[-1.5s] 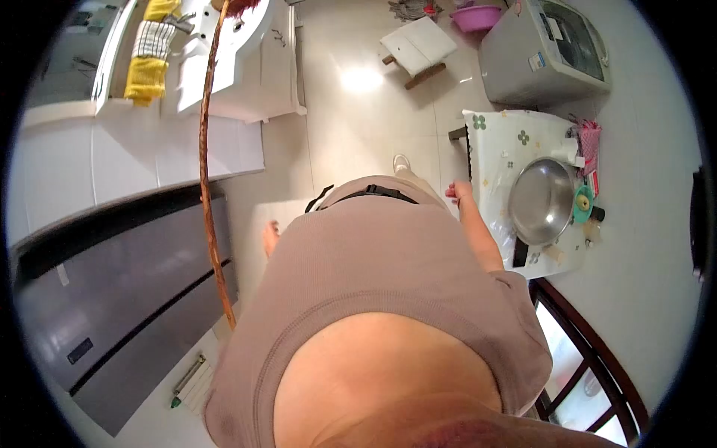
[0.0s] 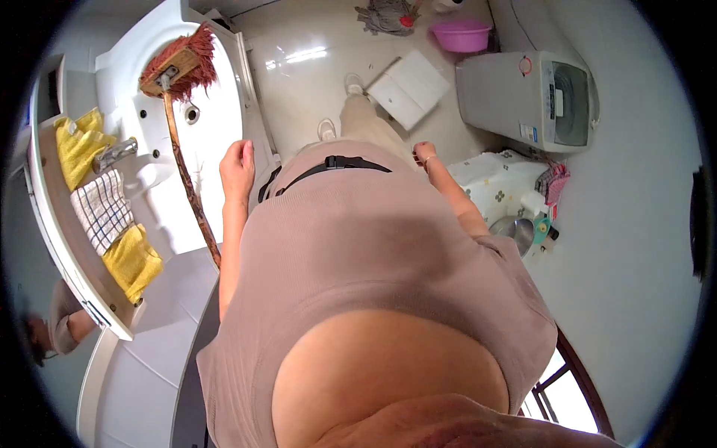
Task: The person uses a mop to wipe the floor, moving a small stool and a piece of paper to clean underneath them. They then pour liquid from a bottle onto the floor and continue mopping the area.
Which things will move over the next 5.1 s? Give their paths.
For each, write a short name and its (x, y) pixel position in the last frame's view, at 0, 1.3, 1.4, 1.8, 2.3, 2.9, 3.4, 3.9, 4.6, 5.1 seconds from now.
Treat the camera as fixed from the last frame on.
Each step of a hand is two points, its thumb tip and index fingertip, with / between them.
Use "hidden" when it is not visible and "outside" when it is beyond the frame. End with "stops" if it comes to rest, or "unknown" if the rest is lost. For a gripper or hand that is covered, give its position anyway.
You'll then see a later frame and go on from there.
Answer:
gray string mop with wooden handle: (410, 16) outside outside (338, 15) (359, 15) (333, 73) (324, 133) (340, 186) (304, 95) (346, 80)
left hand: (249, 141)/(247, 143) outside outside unknown
right hand: (416, 143)/(413, 144) outside outside outside outside (330, 18)/(331, 22) (295, 94)/(296, 98) (319, 174)/(319, 172) (287, 37)/(289, 40) (333, 31)/(334, 34)

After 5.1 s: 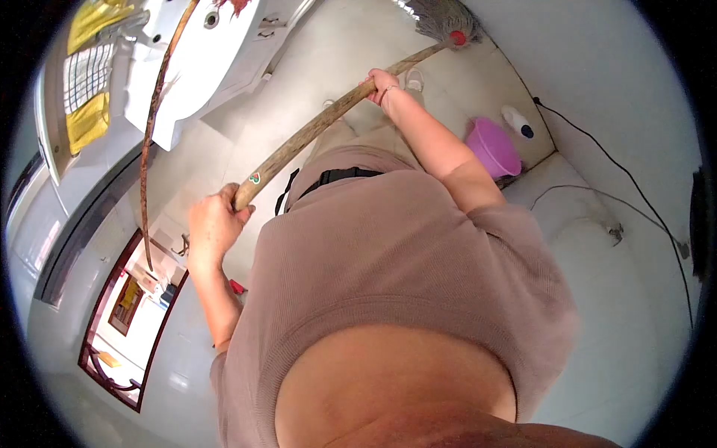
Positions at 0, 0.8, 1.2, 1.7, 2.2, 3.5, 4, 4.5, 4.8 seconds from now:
gray string mop with wooden handle: (358, 93) (223, 194) (245, 162) (374, 109) (382, 135) (229, 168) (308, 103) (458, 102) (459, 113)
left hand: (249, 206)/(238, 191) (214, 307)/(208, 304) (188, 286)/(184, 279) (259, 200)/(252, 184) (272, 203)/(269, 184) (204, 273)/(196, 267) (209, 226)/(207, 214) (350, 151)/(366, 134) (356, 150)/(363, 140)
right hand: (370, 70)/(369, 72) (224, 173)/(230, 174) (245, 142)/(246, 142) (381, 78)/(378, 81) (398, 107)/(397, 107) (235, 132)/(237, 133) (315, 65)/(318, 70) (459, 70)/(459, 75) (462, 86)/(462, 90)

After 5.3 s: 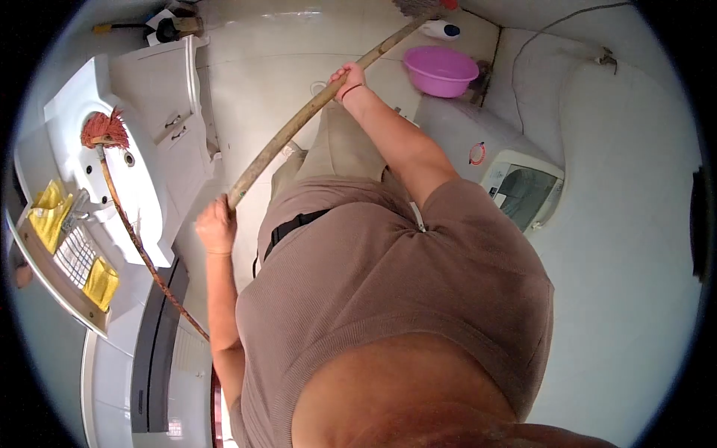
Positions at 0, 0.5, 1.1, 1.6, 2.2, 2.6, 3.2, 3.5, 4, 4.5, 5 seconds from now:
gray string mop with wooden handle: (332, 90) (433, 46) (348, 43) (218, 142) (198, 115) (315, 55) (422, 6) (437, 57) (355, 59) (287, 82) (225, 156)
white bottle with blue cap: (439, 29) (439, 29) (439, 29) (439, 29) (439, 29) (439, 29) (439, 29) (439, 29) (435, 30) (393, 24) (333, 36)
left hand: (228, 203)/(224, 193) (365, 71)/(371, 66) (268, 99)/(262, 89) (180, 259)/(168, 244) (141, 228)/(133, 209) (228, 119)/(228, 105) (391, 4)/(387, 2) (392, 72)/(390, 70) (268, 86)/(274, 78) (194, 155)/(196, 137) (173, 243)/(168, 227)
right hand: (343, 62)/(345, 67) (449, 28)/(440, 29) (356, 25)/(354, 27) (226, 114)/(227, 108) (205, 85)/(209, 87) (333, 34)/(334, 38) (448, 3)/outside (441, 44)/(441, 46) (368, 45)/(367, 47) (302, 61)/(301, 62) (239, 120)/(242, 119)

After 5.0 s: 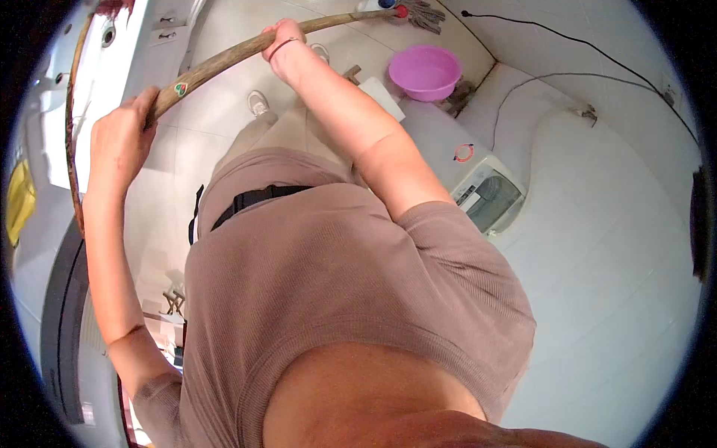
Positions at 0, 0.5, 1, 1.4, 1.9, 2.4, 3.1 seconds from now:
gray string mop with wooden handle: (264, 41) (215, 87) (323, 66) (259, 119) (211, 169) (247, 106) (170, 173)
white bottle with blue cap: (375, 4) (323, 2) (321, 6) (321, 6) (321, 6) (321, 6) hidden
left hand: (145, 119)/(152, 89) (130, 189)/(127, 166) (242, 131)/(241, 120) (169, 235)/(165, 217) (157, 290)/(149, 276) (207, 234)/(209, 223) (148, 313)/(144, 300)
right hand: (279, 24)/(282, 24) (229, 57)/(231, 58) (334, 42)/(332, 46) (278, 87)/(277, 90) (224, 139)/(226, 139) (258, 82)/(264, 84) (169, 163)/(175, 166)

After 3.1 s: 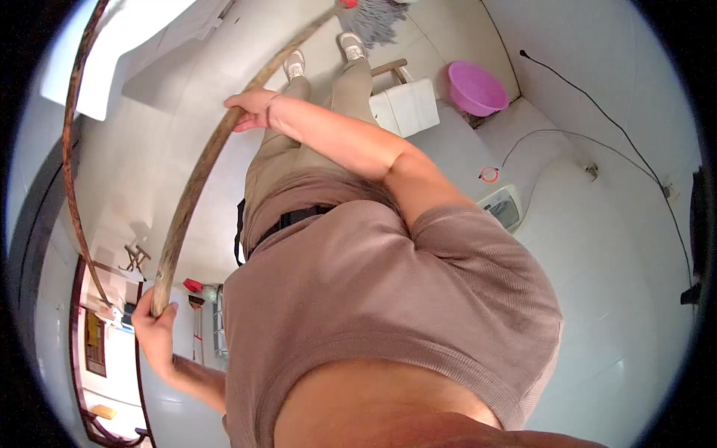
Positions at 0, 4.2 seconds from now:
gray string mop with wooden handle: (235, 113) (304, 81)
left hand: (171, 305)/(163, 287) (333, 331)/(334, 344)
right hand: (227, 99)/(229, 106) (361, 64)/(348, 73)

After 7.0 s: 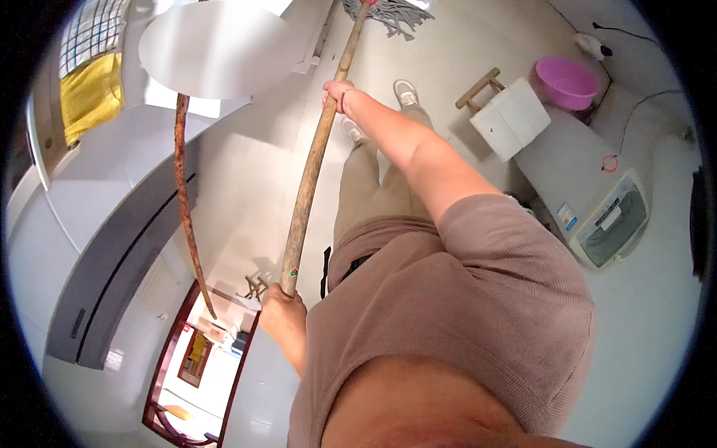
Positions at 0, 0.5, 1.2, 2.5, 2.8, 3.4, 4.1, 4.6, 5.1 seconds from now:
gray string mop with wooden handle: (327, 116) (281, 175) (288, 210) (290, 282) (284, 298) (281, 322) (294, 338) (302, 344) (313, 349)
left hand: (290, 294)/(282, 297) (264, 304)/(260, 305) (277, 325)/(276, 327) (302, 359)/(304, 358) (305, 369)/(307, 368) (302, 385)/(302, 384) (310, 382)/(310, 381) (315, 381)/(315, 380) (324, 381)/(324, 381)
right hand: (322, 89)/(326, 90) (287, 143)/(291, 143) (292, 189)/(296, 193) (297, 243)/(301, 242) (292, 264)/(295, 262) (291, 293)/(295, 292) (300, 310)/(301, 310) (308, 321)/(309, 320) (319, 329)/(319, 329)

